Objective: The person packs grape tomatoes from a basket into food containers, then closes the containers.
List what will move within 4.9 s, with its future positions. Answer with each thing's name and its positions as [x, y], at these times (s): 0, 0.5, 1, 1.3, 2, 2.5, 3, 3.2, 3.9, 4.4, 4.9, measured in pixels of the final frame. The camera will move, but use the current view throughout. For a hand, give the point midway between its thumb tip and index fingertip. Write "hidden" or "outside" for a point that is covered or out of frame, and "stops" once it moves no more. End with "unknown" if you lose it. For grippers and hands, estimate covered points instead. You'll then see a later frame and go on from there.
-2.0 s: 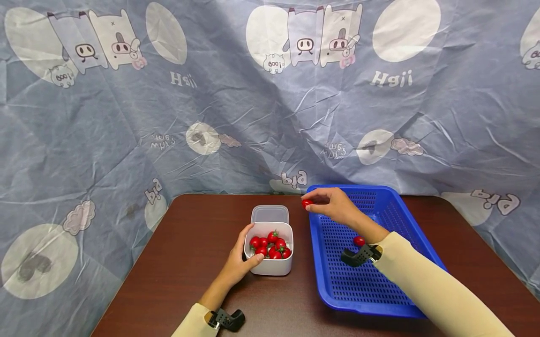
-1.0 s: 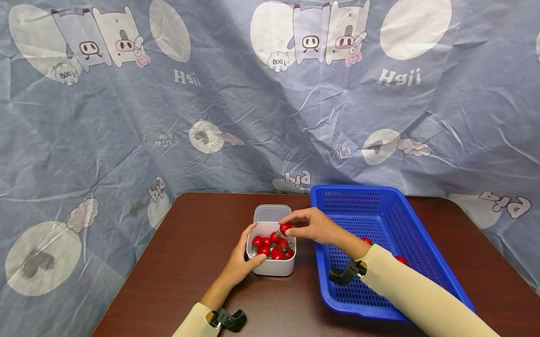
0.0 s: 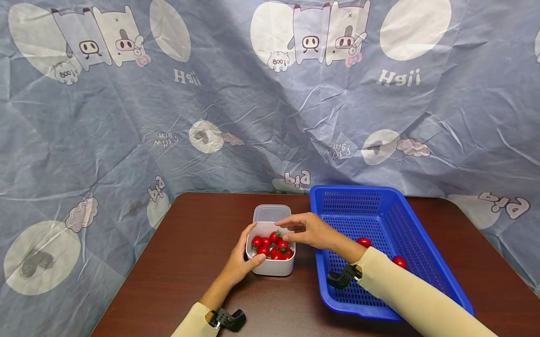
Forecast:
red grape tomato: [364, 243] [364, 243] [364, 243] [364, 243] [364, 243] [364, 243] [364, 243] [364, 243] [364, 244] [363, 241] [361, 233]
right hand: [287, 232] [287, 233] [291, 227] [302, 221] [331, 219] [352, 222] [363, 230] [363, 234] [367, 246] [366, 244] [364, 233]

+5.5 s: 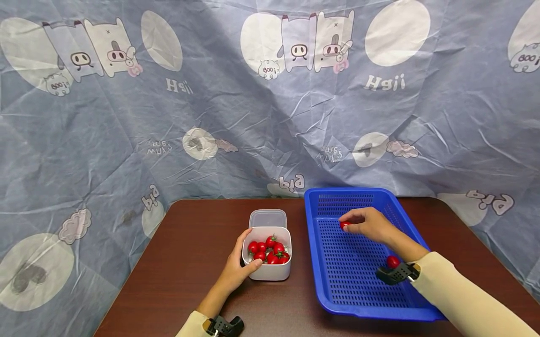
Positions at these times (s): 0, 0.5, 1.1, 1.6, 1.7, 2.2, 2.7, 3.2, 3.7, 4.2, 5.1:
red grape tomato: [345, 225] [334, 219] [315, 218] [297, 220] [293, 222] [282, 228] [280, 232] hidden hidden hidden hidden
right hand: [348, 226] [337, 220] [318, 218] [300, 220] [297, 221] [284, 227] [283, 231] [283, 233] [282, 232] [282, 233] [286, 225]

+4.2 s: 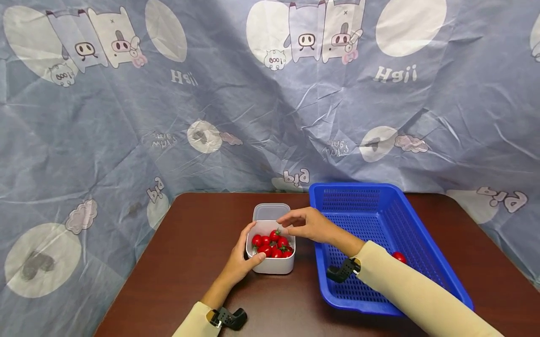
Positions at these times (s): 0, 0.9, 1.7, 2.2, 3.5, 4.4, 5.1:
right hand: [287, 228] [290, 220] [336, 208] [368, 203] [453, 215] [428, 230] [426, 228]

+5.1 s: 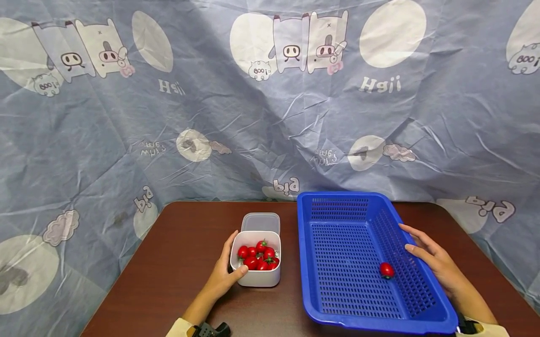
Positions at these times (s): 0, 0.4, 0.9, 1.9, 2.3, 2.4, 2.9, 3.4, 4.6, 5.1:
left hand: [248, 250] [248, 250] [245, 246] [321, 215] [362, 217] [377, 220] [415, 241] [422, 258] [395, 282] [392, 283]

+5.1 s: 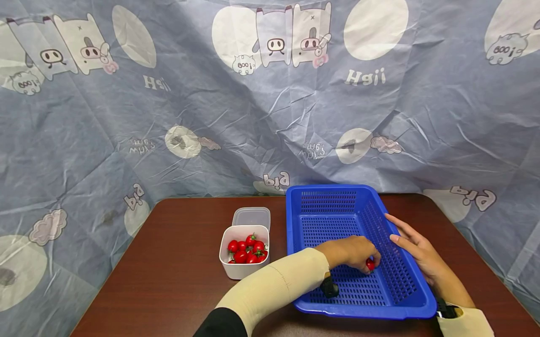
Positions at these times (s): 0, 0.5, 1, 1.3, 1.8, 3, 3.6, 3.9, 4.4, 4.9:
red grape tomato: [370, 264] [371, 265] [367, 255] [357, 247] [306, 227] [240, 237] [237, 244] stops
left hand: [378, 273] [380, 273] [377, 263] [368, 254] [317, 232] [250, 240] [250, 242] [250, 241] [249, 239] [245, 233]
right hand: [398, 227] [398, 227] [397, 227] [397, 227] [397, 227] [397, 226] [397, 227] [396, 227] [397, 226] [414, 222]

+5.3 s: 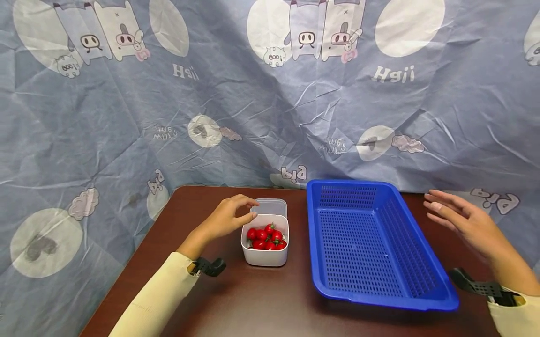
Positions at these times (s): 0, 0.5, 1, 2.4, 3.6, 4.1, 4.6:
translucent container lid: [269, 208] [269, 208] [269, 208] [269, 208] [267, 204] [270, 197] [270, 192]
left hand: [263, 211] [260, 186] [258, 172] [254, 190] [253, 185] [256, 178] [252, 178]
right hand: [438, 201] [397, 172] [345, 152] [285, 189] [285, 186] [292, 176] [293, 173]

